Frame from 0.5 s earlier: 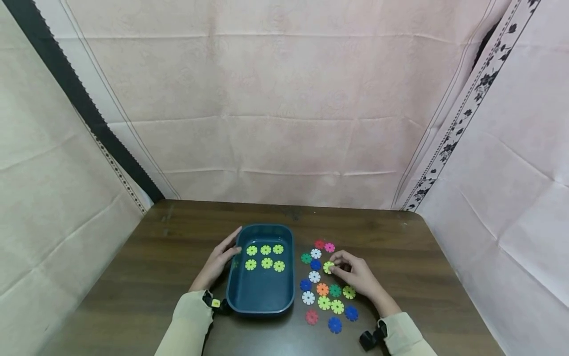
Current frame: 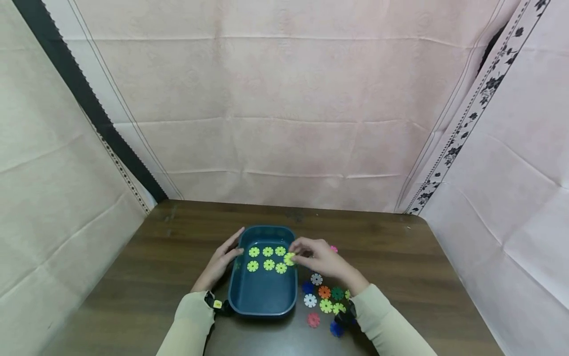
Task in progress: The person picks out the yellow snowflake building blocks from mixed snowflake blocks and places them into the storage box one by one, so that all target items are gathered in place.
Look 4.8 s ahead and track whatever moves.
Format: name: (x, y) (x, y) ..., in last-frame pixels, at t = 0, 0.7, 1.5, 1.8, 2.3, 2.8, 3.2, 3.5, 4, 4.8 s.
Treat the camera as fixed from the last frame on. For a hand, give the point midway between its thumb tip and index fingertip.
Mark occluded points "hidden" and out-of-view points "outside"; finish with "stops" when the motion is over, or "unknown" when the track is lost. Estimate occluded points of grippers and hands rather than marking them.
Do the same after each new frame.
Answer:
yellow snowflake block: (289, 259) (250, 280) (248, 285) stops
yellow snowflake block: (349, 295) (349, 295) (349, 295) (349, 295) (349, 295) (349, 295) (349, 295) (350, 294) (350, 287) (354, 278)
right hand: (288, 258) (249, 271) (264, 258) (273, 258) (285, 256) (315, 256) (339, 273) (347, 290) (346, 287) (350, 277)

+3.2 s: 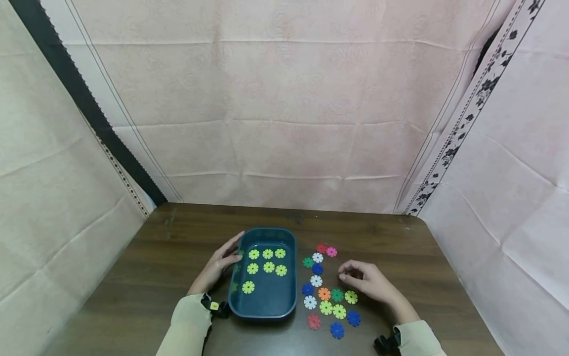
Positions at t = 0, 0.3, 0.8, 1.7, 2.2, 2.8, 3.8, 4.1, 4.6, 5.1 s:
yellow snowflake block: (351, 297) (350, 296) (350, 288) (353, 279) (354, 280) (314, 267) (267, 279) stops
right hand: (338, 275) (347, 291) (345, 288) (350, 278) (350, 277) (313, 265) (262, 275) (263, 269) (270, 255) (285, 252)

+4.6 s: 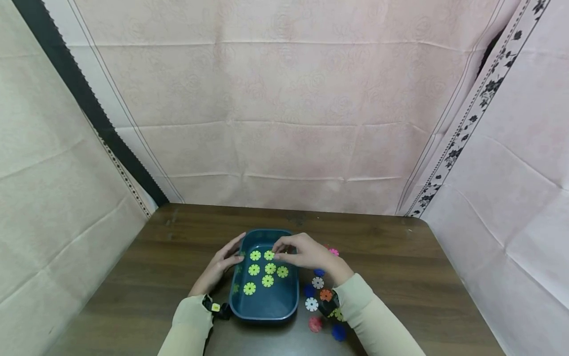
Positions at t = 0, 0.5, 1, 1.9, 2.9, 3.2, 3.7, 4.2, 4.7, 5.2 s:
yellow snowflake block: (339, 314) (339, 314) (339, 314) (339, 314) (340, 312) (341, 309) (341, 309) (349, 303) (349, 302) (349, 294)
right hand: (272, 257) (286, 254) (306, 256) (337, 300) (339, 309) (341, 310) (343, 307) (349, 303) (348, 303) (352, 294)

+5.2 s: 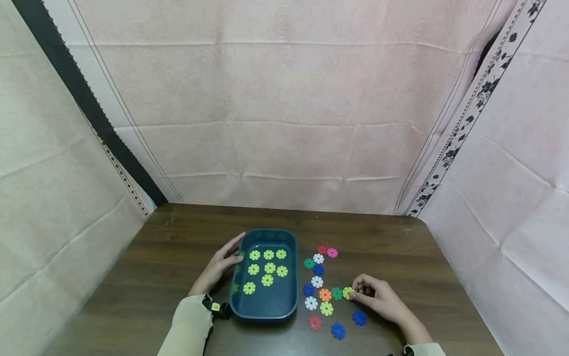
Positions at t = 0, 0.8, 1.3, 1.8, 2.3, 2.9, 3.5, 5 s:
yellow snowflake block: (349, 293) (341, 286) (325, 273) (290, 269) (283, 282) (283, 287) stops
right hand: (351, 293) (345, 283) (328, 272) (289, 266) (279, 278) (275, 267) (300, 249) (330, 307)

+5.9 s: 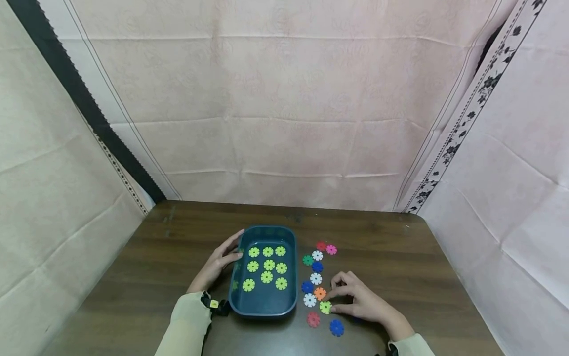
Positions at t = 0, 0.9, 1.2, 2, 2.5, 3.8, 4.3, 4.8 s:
yellow snowflake block: (325, 307) (334, 304) (334, 303) (335, 301) (335, 297) (271, 288) (268, 289) (267, 292)
right hand: (326, 306) (334, 301) (331, 301) (333, 301) (334, 294) (267, 284) (264, 284) (261, 284)

